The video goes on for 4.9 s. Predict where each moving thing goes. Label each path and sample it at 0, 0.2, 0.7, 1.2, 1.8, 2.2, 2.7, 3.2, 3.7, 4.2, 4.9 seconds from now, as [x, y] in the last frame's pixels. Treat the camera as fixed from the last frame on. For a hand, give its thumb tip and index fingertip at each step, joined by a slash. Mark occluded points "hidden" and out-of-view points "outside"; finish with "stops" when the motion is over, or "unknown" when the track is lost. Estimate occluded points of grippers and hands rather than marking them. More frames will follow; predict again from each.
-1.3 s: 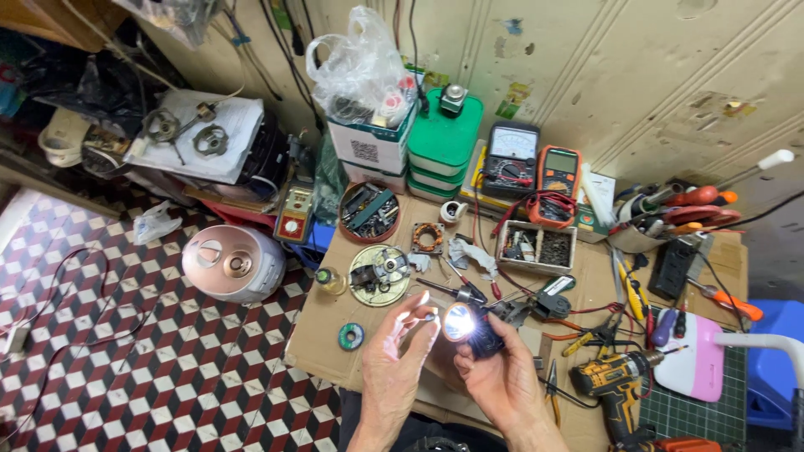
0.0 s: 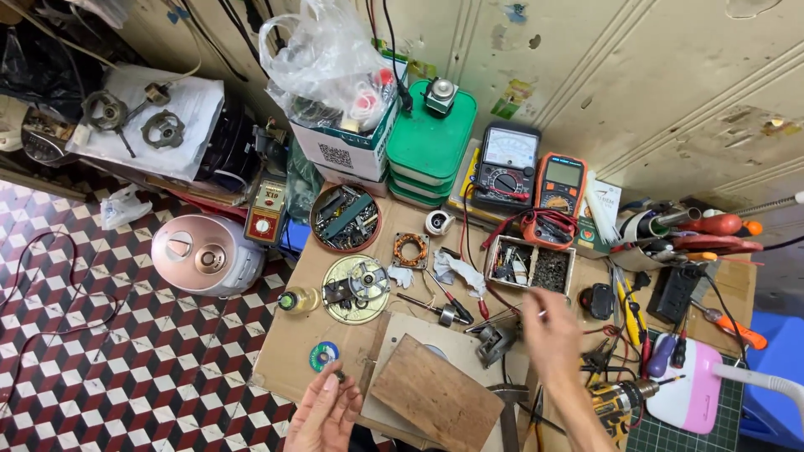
white tissue cloth: [460, 272] [442, 266] [469, 321] [446, 403] [423, 451] [424, 435] [465, 418] [491, 387] [488, 322] [496, 328] [465, 283]
small metal bushing: [339, 374] [354, 374] [380, 364] hidden hidden hidden hidden hidden hidden hidden hidden
left hand: [326, 387]/[334, 369] [339, 386]/[348, 366] [370, 368]/[385, 348] [429, 385]/[432, 389] [418, 433]/[418, 446] [411, 425]/[424, 417] [426, 401]/[439, 380] [450, 375]/[458, 377] [447, 296]/[451, 310] [485, 307]/[485, 305] [487, 341]/[486, 334]
right hand: [529, 297]/[533, 290] [451, 274]/[458, 263] [493, 323]/[485, 317] [472, 399]/[461, 383] outside outside outside [548, 445]/[535, 417] [538, 377]/[528, 365] [529, 389]/[518, 380] [504, 347]/[514, 323]

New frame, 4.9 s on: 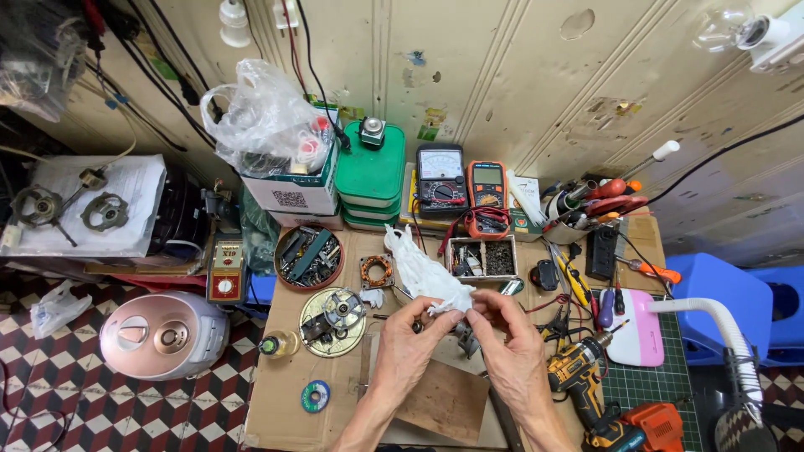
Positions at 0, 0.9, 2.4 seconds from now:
white tissue cloth: [427, 276] [455, 287] [403, 277]
left hand: [456, 315]/[454, 312] [447, 302]/[453, 301] [424, 288]/[420, 300]
right hand: [470, 317]/[474, 296] [515, 317]/[501, 306] [485, 353]/[480, 357]

